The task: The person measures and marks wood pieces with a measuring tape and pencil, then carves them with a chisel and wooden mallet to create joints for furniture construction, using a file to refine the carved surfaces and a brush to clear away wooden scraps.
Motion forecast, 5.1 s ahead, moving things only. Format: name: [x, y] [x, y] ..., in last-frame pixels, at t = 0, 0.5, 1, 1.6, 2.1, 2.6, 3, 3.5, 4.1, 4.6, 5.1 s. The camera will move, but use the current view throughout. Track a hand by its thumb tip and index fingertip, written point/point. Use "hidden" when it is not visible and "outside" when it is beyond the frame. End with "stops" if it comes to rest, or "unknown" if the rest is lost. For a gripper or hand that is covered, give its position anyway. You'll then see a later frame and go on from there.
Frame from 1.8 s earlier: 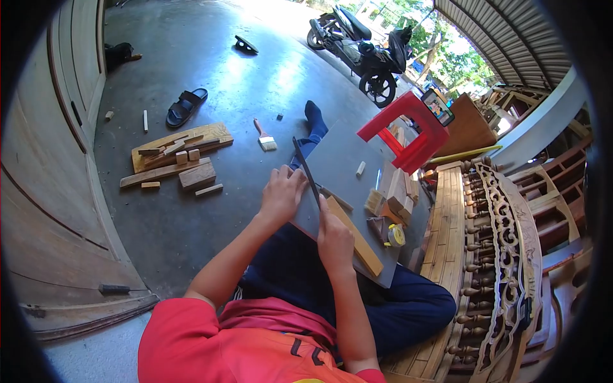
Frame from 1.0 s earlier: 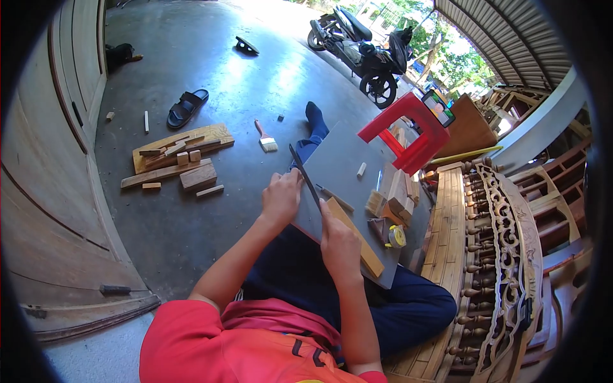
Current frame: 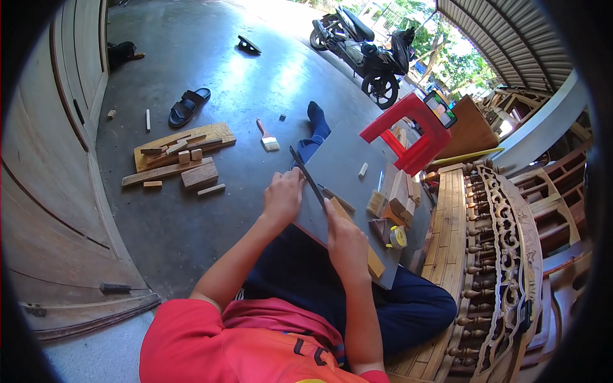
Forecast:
long dark metal file: [310, 180] [311, 181] [312, 181] [311, 178] [312, 178] [309, 174] [313, 178] [310, 176] [304, 170] stops
right hand: [333, 224]/[328, 200] [333, 222]/[328, 200] [334, 221]/[330, 197] [332, 211]/[328, 192] [333, 210]/[328, 192] [333, 205]/[325, 188] [338, 204]/[331, 190] [334, 200]/[329, 186] [325, 198]/[320, 184] stops

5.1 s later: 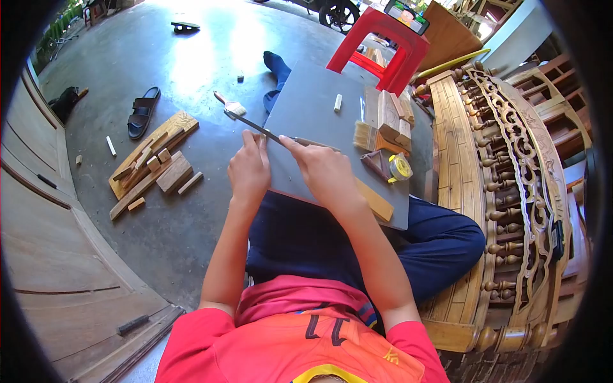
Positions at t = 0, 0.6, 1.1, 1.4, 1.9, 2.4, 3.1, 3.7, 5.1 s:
long dark metal file: [258, 128] [267, 132] [267, 131] [257, 126] [253, 125] [256, 125] [275, 135] [284, 135] [278, 137]
right hand: [297, 153]/[287, 137] [310, 157]/[296, 143] [310, 154]/[296, 141] [293, 150]/[280, 134] [292, 151]/[282, 137] [296, 149]/[286, 136] [313, 161]/[301, 141] [329, 156]/[327, 151] [318, 161]/[307, 146]

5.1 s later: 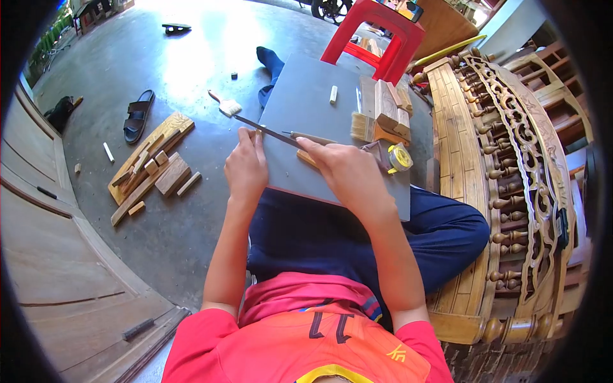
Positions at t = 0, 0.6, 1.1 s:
right hand: [313, 156]/[301, 140] [302, 150]/[293, 137] [303, 148]/[293, 134]

